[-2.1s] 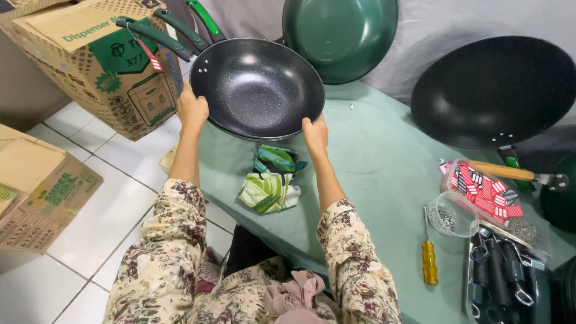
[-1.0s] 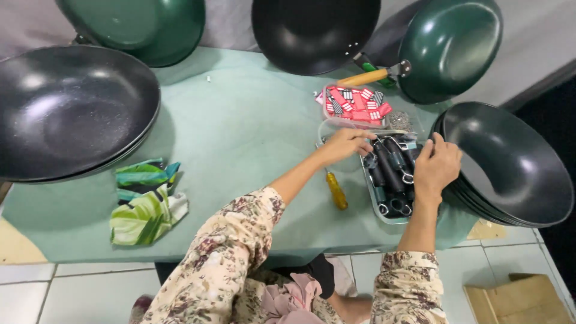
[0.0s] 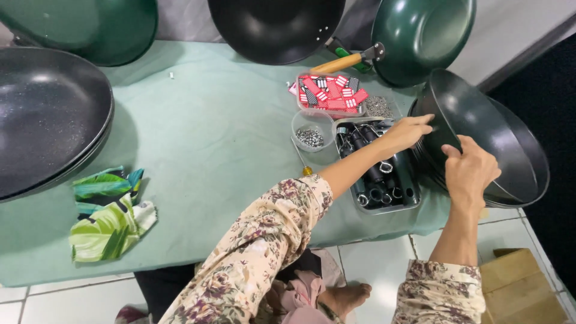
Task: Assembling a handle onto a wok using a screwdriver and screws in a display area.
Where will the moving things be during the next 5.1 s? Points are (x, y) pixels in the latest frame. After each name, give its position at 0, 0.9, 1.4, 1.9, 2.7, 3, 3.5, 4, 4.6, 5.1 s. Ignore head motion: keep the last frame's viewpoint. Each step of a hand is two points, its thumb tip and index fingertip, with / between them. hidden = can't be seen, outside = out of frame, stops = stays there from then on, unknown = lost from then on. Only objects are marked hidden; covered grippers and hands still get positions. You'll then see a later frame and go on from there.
green wok with dark interior: (472, 135) (218, 121) (203, 135) (195, 122) (165, 139) (172, 150) (177, 139) (171, 131) (169, 136) (180, 143)
left hand: (428, 127)/(435, 114) (209, 178)/(207, 157) (201, 181)/(195, 166) (205, 155)/(208, 159) (148, 158)/(160, 154) (169, 175)/(182, 181) (197, 174)/(201, 178) (203, 158)/(216, 161) (200, 168)/(214, 169) (215, 178)/(220, 176)
right hand: (448, 147)/(459, 138) (245, 161)/(242, 156) (234, 172)/(226, 165) (233, 147)/(235, 121) (226, 185)/(235, 149) (245, 178)/(252, 147) (246, 154)/(250, 126) (273, 127)/(268, 116) (311, 132)/(318, 124) (314, 143)/(314, 143)

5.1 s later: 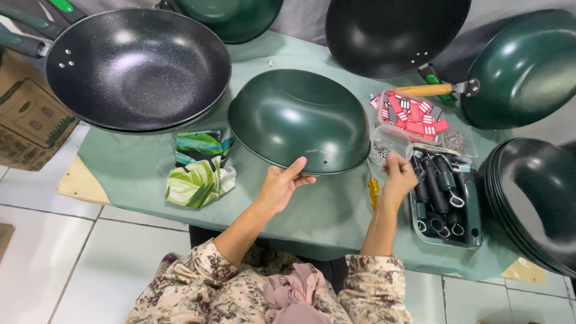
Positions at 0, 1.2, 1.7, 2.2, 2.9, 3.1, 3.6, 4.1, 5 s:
green wok with dark interior: (299, 121) (300, 107) (297, 104) (299, 104) (298, 104) (300, 107) (297, 100) (298, 92) (301, 101)
left hand: (303, 161)/(308, 161) (295, 145)/(299, 139) (297, 146)/(300, 139) (296, 146)/(299, 139) (294, 146)/(297, 139) (298, 148)/(300, 141) (286, 138)/(290, 134) (286, 125)/(290, 129) (282, 138)/(286, 135)
right hand: (391, 155)/(391, 155) (307, 137)/(305, 137) (307, 139)/(304, 137) (331, 157)/(334, 153) (328, 156)/(327, 155) (315, 145)/(314, 142) (291, 153)/(287, 150) (275, 175)/(268, 174) (464, 181)/(470, 178)

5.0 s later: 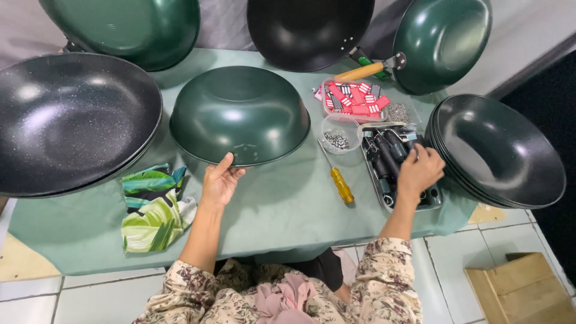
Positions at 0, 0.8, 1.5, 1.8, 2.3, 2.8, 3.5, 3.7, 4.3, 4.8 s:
green wok with dark interior: (239, 115) (238, 116) (235, 121) (234, 121) (234, 121) (231, 121) (236, 103) (237, 98) (231, 99) (232, 102)
black handle with metal bracket: (421, 171) (379, 163) (258, 210) (259, 210) (257, 212) (255, 211) (261, 184) (254, 179) stops
left hand: (231, 157)/(234, 153) (233, 156)/(236, 153) (242, 164)/(243, 159) (249, 166)/(246, 160) (251, 166)/(246, 163) (249, 161)/(244, 158) (252, 143)/(243, 133) (247, 139)/(239, 129) (244, 142)/(234, 130) (245, 143)/(238, 134)
right hand: (413, 151)/(416, 147) (388, 157)/(389, 140) (263, 203)/(254, 189) (261, 204)/(251, 189) (262, 204)/(251, 194) (260, 203)/(249, 194) (339, 146)/(336, 138) (334, 137)/(333, 134) (322, 122)/(322, 118) (265, 147)/(265, 141)

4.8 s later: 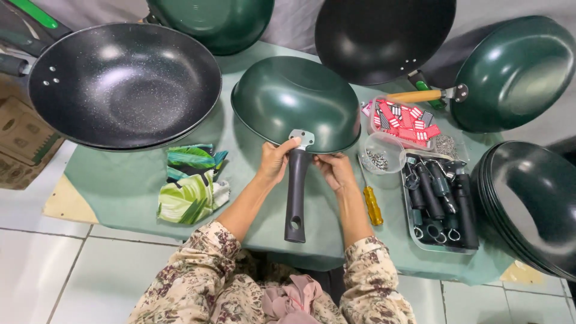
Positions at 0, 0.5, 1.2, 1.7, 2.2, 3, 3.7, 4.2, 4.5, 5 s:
right hand: (316, 154)/(317, 148) (299, 128)/(302, 120) (295, 135)/(293, 130) (310, 147)/(307, 146) (379, 147)/(377, 144) (380, 135)/(386, 136) (305, 138)/(299, 133) (307, 138)/(299, 134) (304, 138)/(302, 135) (301, 142)/(305, 131)

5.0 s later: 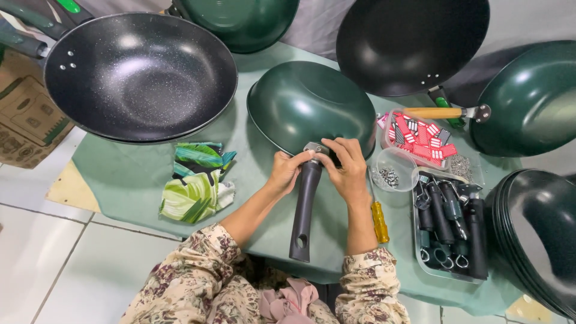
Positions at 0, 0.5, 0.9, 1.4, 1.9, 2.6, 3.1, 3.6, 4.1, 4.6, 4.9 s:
right hand: (319, 151)/(325, 141) (342, 150)/(319, 147) (344, 151)/(322, 155) (344, 150)/(320, 149) (320, 148)/(323, 145) stops

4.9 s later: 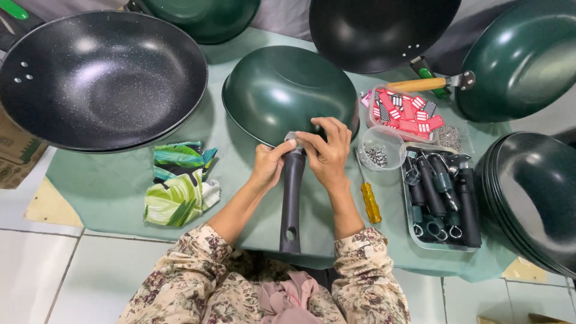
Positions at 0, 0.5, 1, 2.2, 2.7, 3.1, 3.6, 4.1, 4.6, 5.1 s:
black handle with metal bracket: (292, 193) (291, 193) (294, 192) (279, 182) (279, 184) (288, 189) stops
left hand: (295, 144)/(291, 133) (295, 144)/(291, 135) (300, 144)/(297, 133) (289, 138)/(282, 140) (289, 137)/(281, 143) (295, 142)/(291, 140) stops
right hand: (299, 135)/(298, 135) (300, 135)/(298, 135) (369, 122)/(370, 122) (350, 146)/(348, 144) (299, 165)/(295, 161) (305, 140)/(305, 126) (305, 138)/(305, 125) (306, 138)/(305, 126) (305, 139)/(307, 127) (307, 138)/(308, 130)

